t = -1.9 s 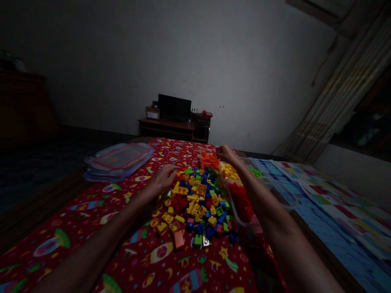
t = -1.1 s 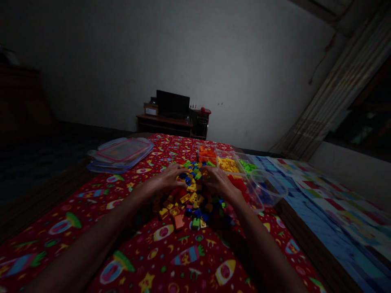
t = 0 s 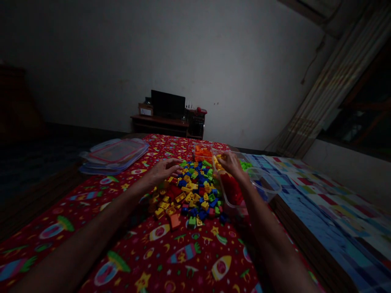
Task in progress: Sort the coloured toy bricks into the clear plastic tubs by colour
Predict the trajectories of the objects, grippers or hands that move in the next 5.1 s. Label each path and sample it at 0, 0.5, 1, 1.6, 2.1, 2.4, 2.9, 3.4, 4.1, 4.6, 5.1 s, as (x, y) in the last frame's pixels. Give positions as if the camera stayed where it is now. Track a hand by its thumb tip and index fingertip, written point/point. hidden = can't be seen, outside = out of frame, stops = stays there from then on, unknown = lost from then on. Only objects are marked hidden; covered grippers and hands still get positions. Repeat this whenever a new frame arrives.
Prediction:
left hand: (183, 167)/(183, 165) (176, 173)/(179, 171) (170, 183)/(176, 183) (181, 184)/(188, 181) (181, 179)/(183, 179) (180, 178)/(181, 177) (185, 183)/(188, 182) unknown
right hand: (218, 160)/(219, 160) (204, 170)/(202, 173) unknown

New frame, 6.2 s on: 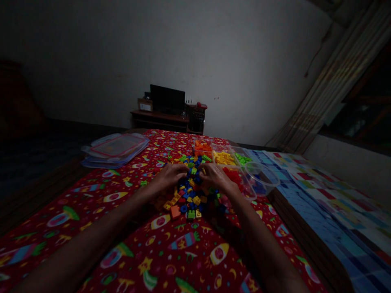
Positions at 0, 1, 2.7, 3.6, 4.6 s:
left hand: (187, 174)/(190, 173) (185, 163)/(184, 169) (167, 210)/(171, 205) (197, 169)/(189, 182) (198, 173)/(192, 183)
right hand: (200, 174)/(198, 170) (204, 173)/(198, 166) (195, 180)/(191, 180) (199, 173)/(192, 165) (197, 172)/(195, 166)

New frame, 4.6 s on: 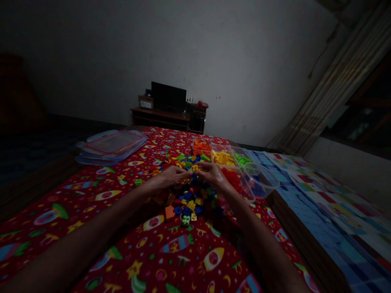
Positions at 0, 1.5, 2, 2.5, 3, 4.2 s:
salmon-orange toy brick: (170, 212) (200, 143) hidden hidden hidden hidden
right hand: (194, 172)/(192, 166) (200, 147)/(198, 147) (165, 157)/(167, 157) (171, 167)/(167, 164) (202, 173)/(193, 169) (196, 168)/(197, 168)

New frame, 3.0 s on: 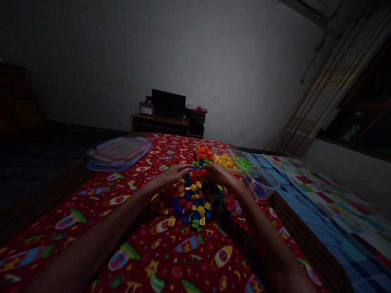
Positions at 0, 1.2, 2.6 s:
orange toy brick: hidden (198, 169) (189, 173)
left hand: (192, 169)/(195, 167) (192, 187)/(195, 187) (171, 196)/(174, 194)
right hand: (207, 176)/(199, 173) (202, 171)/(202, 171) (194, 178)/(190, 174)

